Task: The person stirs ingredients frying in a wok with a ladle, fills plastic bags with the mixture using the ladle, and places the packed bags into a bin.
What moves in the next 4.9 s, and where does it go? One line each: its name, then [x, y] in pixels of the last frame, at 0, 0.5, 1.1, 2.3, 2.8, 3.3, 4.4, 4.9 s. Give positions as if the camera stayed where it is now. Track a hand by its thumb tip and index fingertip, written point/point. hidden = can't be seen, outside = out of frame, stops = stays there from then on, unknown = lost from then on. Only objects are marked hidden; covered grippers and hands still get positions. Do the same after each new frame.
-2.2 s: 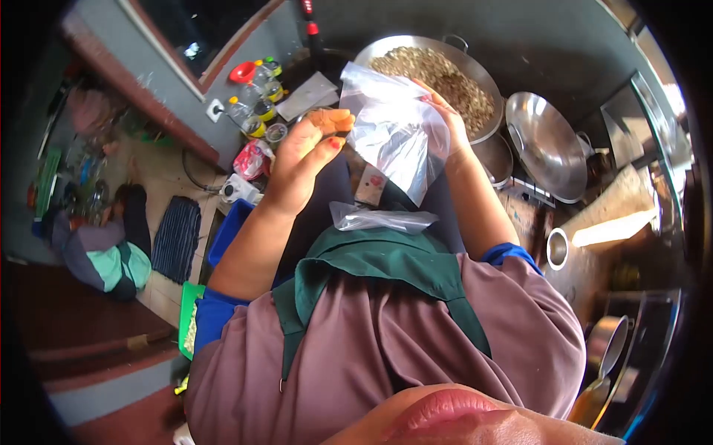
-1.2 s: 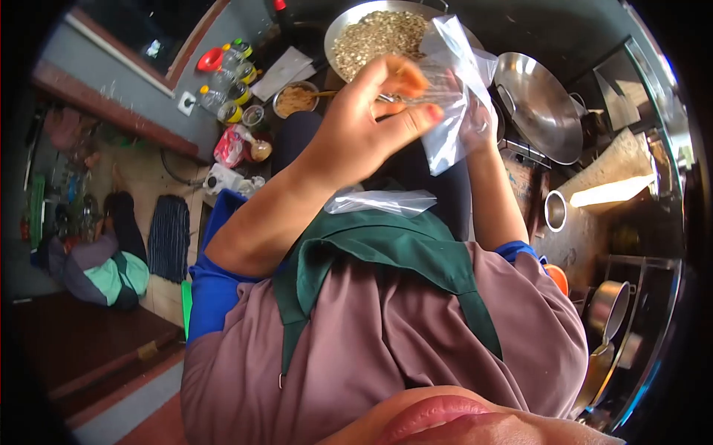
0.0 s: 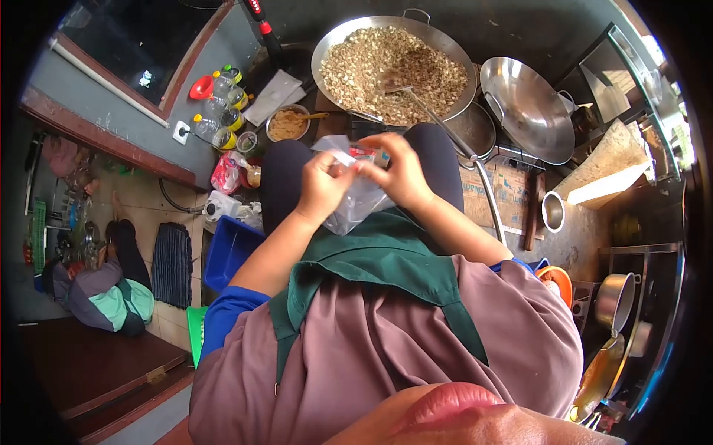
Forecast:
clear plastic bag: [352, 178] [358, 177] [394, 176] [317, 40] [322, 37] [338, 44] [369, 83] [373, 64]
long-handled metal ladle: [459, 142] [459, 142] [459, 142] [433, 86] [402, 88] [410, 70] [465, 78] [439, 84]
left hand: [356, 168]/[348, 166] [322, 152]/[319, 161] [375, 177]/[380, 179] [313, 52]/[313, 49] [326, 54]/[322, 47] [345, 58]/[338, 52] [371, 61]/[371, 64] [366, 44]/[368, 51]
right hand: [361, 163]/[367, 142] [388, 170]/[388, 162] [416, 147]/[417, 138] [471, 102]/[466, 95] [434, 87]/[427, 98] [433, 103]/[432, 109] [503, 96]/[503, 101] [447, 98]/[448, 103]

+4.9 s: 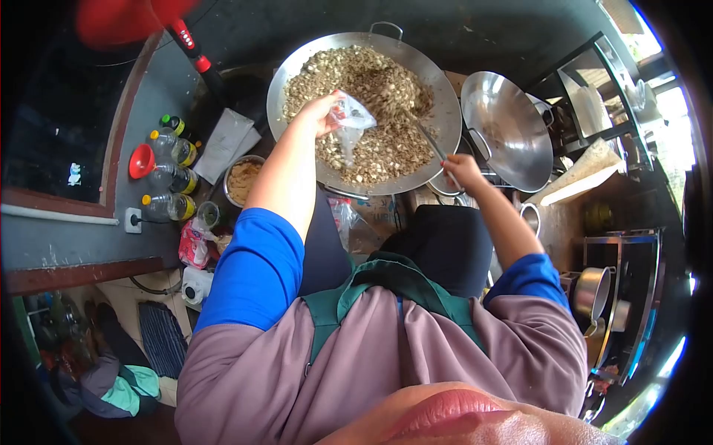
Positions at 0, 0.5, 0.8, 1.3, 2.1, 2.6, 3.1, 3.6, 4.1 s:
clear plastic bag: [351, 122] [327, 123] [340, 118] [328, 118] [327, 121] [333, 115] [328, 115] [327, 106] [332, 110]
long-handled metal ladle: [431, 142] [437, 150] [421, 155] [479, 137] [436, 138] [443, 122] [457, 117] [407, 117] [467, 100]
left hand: [340, 94]/[342, 102] [337, 97]/[333, 89] [343, 95]/[338, 80] [336, 95]/[326, 77] [332, 92]/[322, 81] [334, 92]/[322, 77] [317, 88]/[306, 80] [313, 80]/[310, 78] [330, 79]/[317, 60]
right hand: [442, 164]/[442, 167] [482, 206]/[473, 187] [478, 212]/[471, 184] [514, 171]/[513, 166] [485, 194]/[474, 172] [511, 196]/[507, 164] [490, 145]/[488, 147] [428, 140]/[425, 142] [545, 136]/[530, 132]

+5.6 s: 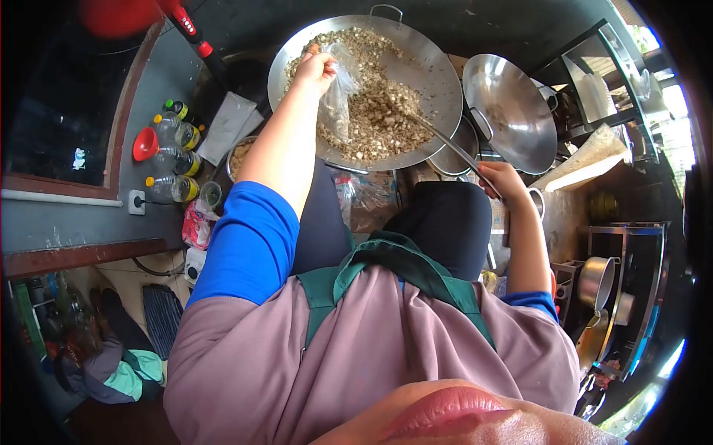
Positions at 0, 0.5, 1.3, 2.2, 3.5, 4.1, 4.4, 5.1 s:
clear plastic bag: [338, 95] [338, 100] [339, 105] [361, 101] [367, 80] [173, 307] [201, 347] [212, 300]
long-handled metal ladle: [451, 145] [471, 116] [437, 112] hidden [420, 134] stops
left hand: [332, 60]/[323, 47] [337, 62]/[324, 45] [336, 60]/[322, 44] [357, 62]/[349, 40] [334, 47]/[334, 36] [107, 295]/[101, 290] [164, 339]/[160, 335] [191, 316]/[190, 315]
right hand: [480, 168]/[474, 171] [543, 161]/[529, 151] [492, 177]/[493, 158] [390, 92]/[394, 95] [434, 66]/[431, 68] [450, 147]/[459, 148] [451, 148]/[460, 153] [456, 164]/[467, 170]

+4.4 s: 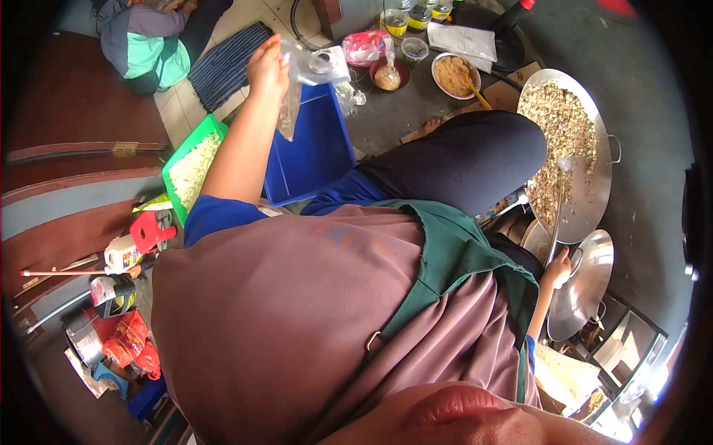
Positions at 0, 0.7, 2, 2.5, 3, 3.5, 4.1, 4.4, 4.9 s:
clear plastic bag: [292, 89] [315, 90] hidden [324, 82] stops
clear plastic bag: hidden hidden [484, 135] [478, 167] [494, 172] [493, 212] [491, 231] [496, 235] [504, 236]
left hand: [278, 42]/[279, 36] [283, 74]/[283, 73] [499, 89]/[509, 67] [493, 83]/[495, 55] [487, 107]/[495, 93] [497, 198]/[495, 195] [492, 198]/[493, 199] [499, 215]/[502, 215] [500, 199]/[502, 210]
right hand: [568, 246]/[561, 256] [559, 256]/[554, 268] [470, 147]/[485, 139] [479, 148]/[479, 147] [502, 181]/[512, 175] [494, 210]/[498, 211] [505, 243]/[510, 233] [498, 227]/[500, 225] [507, 237]/[512, 243]

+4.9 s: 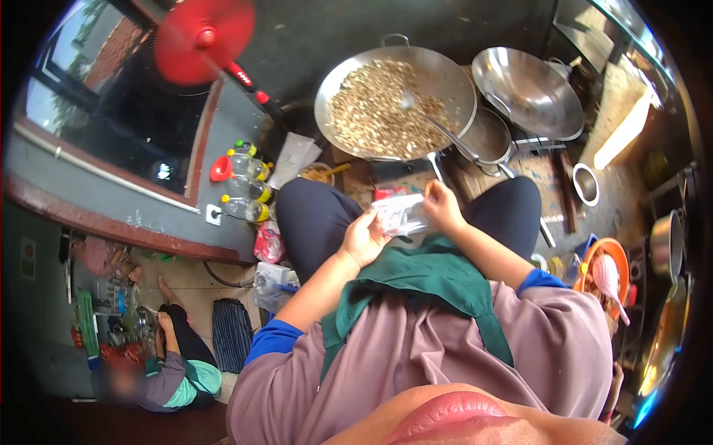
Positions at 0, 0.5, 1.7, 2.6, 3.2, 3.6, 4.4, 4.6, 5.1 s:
clear plastic bag: [401, 215] [401, 205] [345, 102] [364, 100] [377, 101] [371, 132] [369, 103] [368, 107] [367, 109]
long-handled metal ladle: [468, 149] [468, 149] [460, 126] [445, 151] [432, 118] [492, 117] [464, 103] [457, 108] [462, 72]
left hand: [373, 209]/[384, 209] [381, 205]/[389, 211] [341, 100]/[343, 99] [367, 110]/[364, 98] [364, 93]/[365, 87] [374, 105]/[374, 107] [368, 86]/[370, 85] [368, 84]/[372, 85] [354, 85]/[360, 87]
right hand: [422, 201]/[427, 198] [420, 185]/[412, 182] [472, 117]/[478, 120] [465, 160]/[460, 157] [471, 156]/[462, 131] [498, 117]/[502, 117] [471, 105]/[465, 102] [476, 110]/[469, 102] [494, 73]/[479, 57]

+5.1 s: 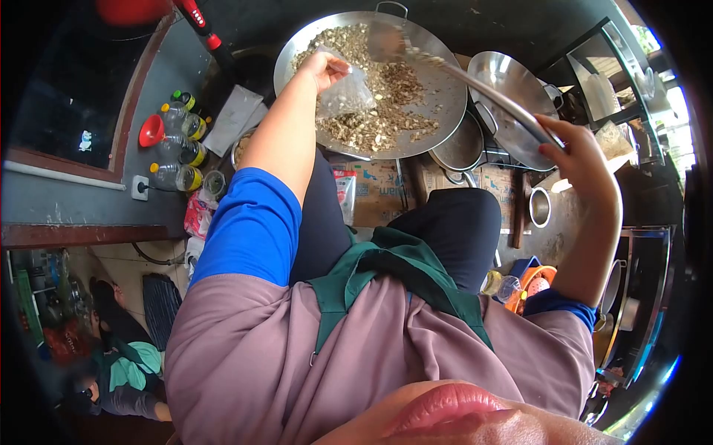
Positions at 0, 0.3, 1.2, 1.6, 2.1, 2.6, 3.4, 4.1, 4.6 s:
clear plastic bag: [345, 91] [331, 82] [330, 86] [335, 91] [330, 92] [329, 91] [337, 97] [334, 92] [333, 90]
long-handled metal ladle: [477, 86] [483, 124] [439, 122] [421, 119] [470, 134] [407, 118] [422, 114] [431, 107] [434, 98]
left hand: [338, 57]/[345, 62] [329, 51]/[337, 54] [328, 55]/[310, 42] [338, 60]/[331, 44] [326, 52]/[331, 52] [323, 53]/[321, 48] [332, 62]/[325, 48] [332, 55]/[320, 41] [327, 54]/[309, 39]
right hand: [546, 150]/[537, 118] [530, 131]/[528, 133] [476, 183]/[473, 162] [484, 188]/[478, 154] [501, 166]/[496, 161] [426, 148]/[424, 150] [492, 184]/[486, 152] [449, 130]/[448, 128] [489, 169]/[485, 147]

